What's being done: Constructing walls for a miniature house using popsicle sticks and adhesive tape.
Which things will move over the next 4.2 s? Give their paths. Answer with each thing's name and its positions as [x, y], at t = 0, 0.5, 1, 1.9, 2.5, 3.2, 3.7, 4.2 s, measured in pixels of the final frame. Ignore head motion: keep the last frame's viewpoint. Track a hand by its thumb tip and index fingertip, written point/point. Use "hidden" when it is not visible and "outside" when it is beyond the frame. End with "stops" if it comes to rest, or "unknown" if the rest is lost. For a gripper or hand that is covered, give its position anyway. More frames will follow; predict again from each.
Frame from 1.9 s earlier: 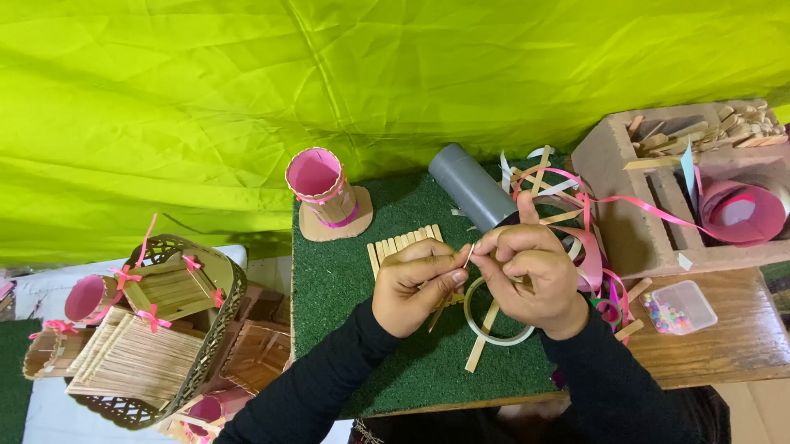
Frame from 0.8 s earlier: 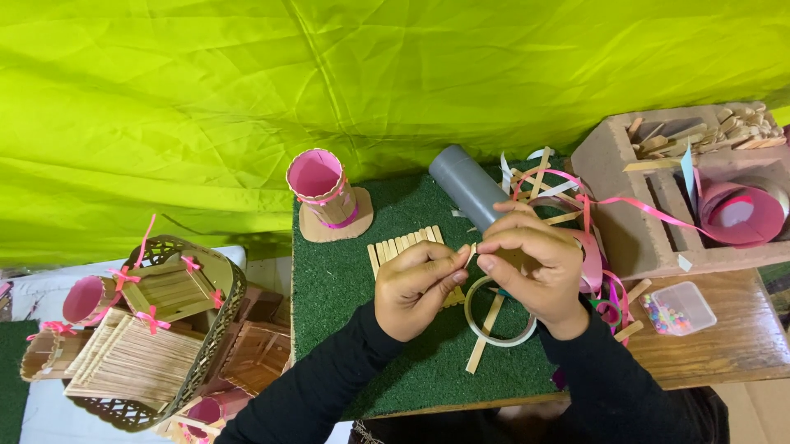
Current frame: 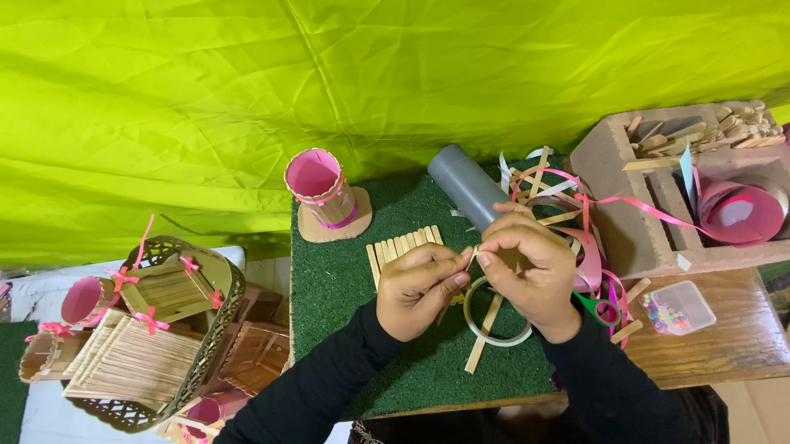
wooden popsicle stick with tape: [459, 284] [451, 298] [454, 291] [456, 299] [460, 296] [465, 303] [461, 298] [455, 278]
white tape backing strip: hidden hidden hidden hidden hidden hidden [459, 301] [472, 266]
left hand: [467, 275]/[472, 259] [464, 278]/[471, 260] [464, 274]/[468, 253] [470, 282]/[475, 266] [471, 283]/[476, 266] [475, 286]/[482, 267] [462, 272]/[472, 257] [455, 257]/[461, 242]
right hand: [477, 249]/[480, 255] [479, 243]/[474, 248] [481, 257]/[508, 275] [477, 265]/[507, 280] [488, 254]/[488, 261] [495, 250]/[495, 266] [492, 255]/[493, 264] [491, 268]/[488, 277]

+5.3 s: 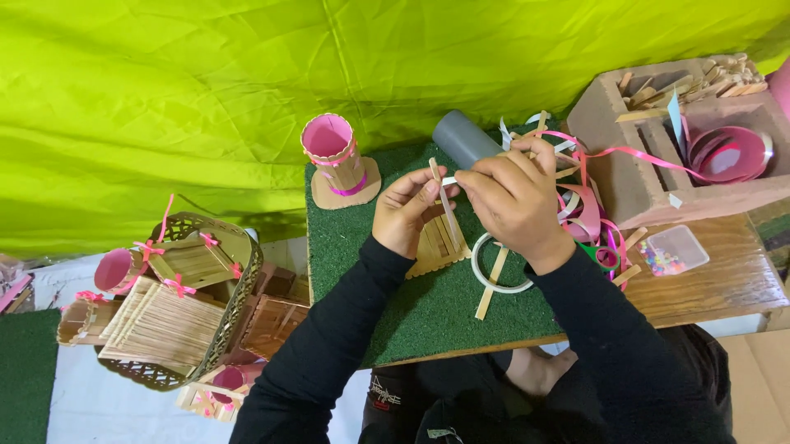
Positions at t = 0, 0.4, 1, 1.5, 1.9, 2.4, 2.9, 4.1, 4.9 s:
wooden popsicle stick with tape: [446, 205] [438, 189] [424, 174] [429, 182] [429, 179] [433, 178] [432, 171] [415, 203] [430, 200]
white tape backing strip: [449, 183] [468, 211] hidden hidden hidden hidden hidden hidden hidden
left hand: [436, 183]/[442, 169] [416, 173]/[425, 160] [396, 168]/[398, 151] [406, 169]/[406, 157] [409, 169]/[410, 160] [415, 175]/[412, 172] [412, 179]/[406, 163] [413, 198]/[409, 189] [411, 190]/[407, 191]
right hand: [465, 169]/[458, 174] [501, 214]/[495, 216] [604, 220]/[608, 216] [534, 203]/[529, 192] [443, 191]/[442, 192] [452, 178]/[452, 182] [456, 169]/[451, 175] [440, 219]/[448, 205] [457, 199]/[456, 191]

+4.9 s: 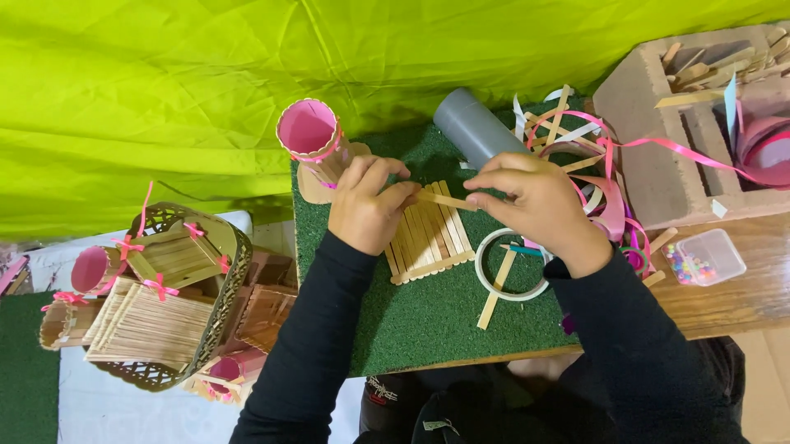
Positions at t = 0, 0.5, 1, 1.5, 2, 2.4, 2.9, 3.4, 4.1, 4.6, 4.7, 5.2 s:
left hand: [419, 186]/[414, 187] [414, 183]/[414, 186] [420, 199]/[417, 178] [419, 205]/[416, 182] [401, 181]/[402, 183] [400, 183]/[403, 185] [398, 175]/[408, 178] [395, 173]/[403, 173] [394, 177]/[402, 177] stops
right hand: [471, 199]/[469, 190] [478, 207]/[481, 203] [486, 193]/[490, 197] [497, 197]/[498, 201] [483, 204]/[486, 208] [481, 206]/[487, 211] [477, 207]/[486, 212] [474, 212]/[480, 214] stops

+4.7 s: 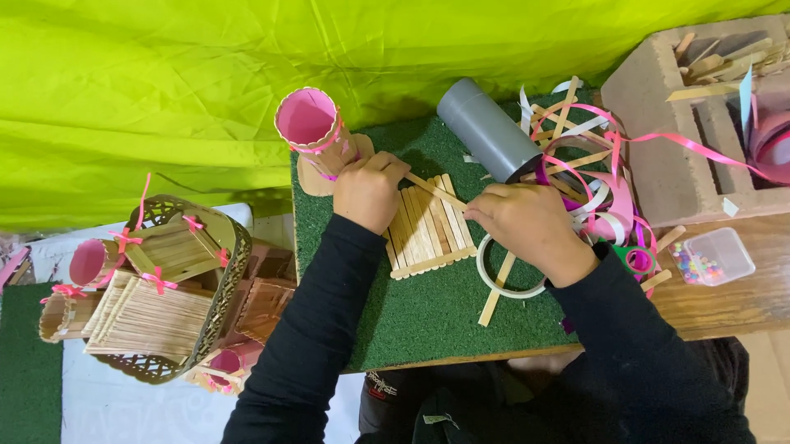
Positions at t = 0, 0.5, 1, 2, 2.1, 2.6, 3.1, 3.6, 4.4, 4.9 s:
left hand: [392, 170]/[402, 173] [392, 174]/[400, 174] [392, 172]/[402, 172] [391, 175]/[402, 174] [392, 174]/[403, 173] [392, 176]/[401, 176] [397, 178]/[403, 178] [421, 186]/[402, 172] stops
right hand: [471, 210]/[478, 214] [472, 209]/[481, 214] [472, 209]/[479, 213] [472, 208]/[479, 214] [472, 209]/[480, 214] [472, 209]/[480, 216] [470, 208]/[477, 214] [476, 209]/[473, 211] [484, 210]/[464, 210] [514, 193]/[506, 184]

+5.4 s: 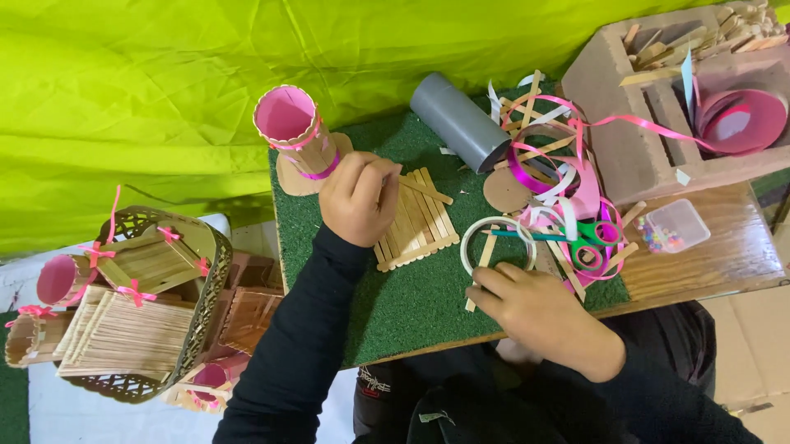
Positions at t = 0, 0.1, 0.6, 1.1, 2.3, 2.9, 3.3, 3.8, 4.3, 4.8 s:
wooden popsicle stick with tape: [483, 268] [481, 269] [479, 266] [525, 297] [451, 158] [454, 149] [450, 149] [420, 197] [423, 206] [421, 196]
left hand: [392, 169]/[390, 167] [379, 172]/[381, 169] [385, 185]/[383, 184] [460, 292]/[486, 272] [425, 190]/[428, 200] [424, 177]/[423, 161] [421, 179]/[418, 161] [395, 179]/[395, 179] [430, 197]/[425, 191] [422, 193]/[426, 180]
right hand: [490, 308]/[472, 288] [490, 309]/[476, 294] [479, 302]/[467, 291] [528, 301]/[529, 295] [486, 127]/[482, 105] [485, 130]/[488, 108] [491, 126]/[486, 107] [447, 216]/[449, 212] [437, 190]/[435, 180] [437, 178]/[432, 187]

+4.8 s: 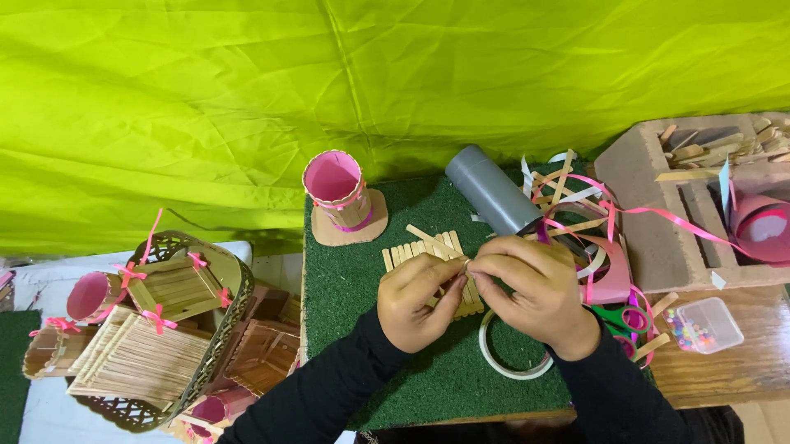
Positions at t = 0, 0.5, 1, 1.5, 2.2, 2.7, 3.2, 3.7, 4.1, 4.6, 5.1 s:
wooden popsicle stick with tape: [459, 274] [459, 275] [462, 278] [463, 279] [474, 290] [469, 283] [468, 284] [468, 283] [468, 290] [478, 293] [473, 288]
left hand: [460, 272]/[467, 261] [462, 272]/[466, 262] [465, 279]/[468, 274] [466, 283]/[469, 276] [469, 285]/[473, 282] [466, 286]/[472, 277] [463, 276]/[467, 282] [461, 284]/[462, 279] [465, 281]/[463, 279] [474, 304]/[481, 286] [475, 302]/[475, 282]
right hand: [476, 258]/[472, 268] [472, 259]/[470, 264] [474, 265]/[471, 271] [478, 271]/[479, 273] [495, 261]/[490, 274] [489, 260]/[484, 274] [482, 261]/[478, 278] [473, 270]/[481, 270] [480, 266]/[481, 272] [484, 278]/[493, 283] [483, 292]/[491, 278]

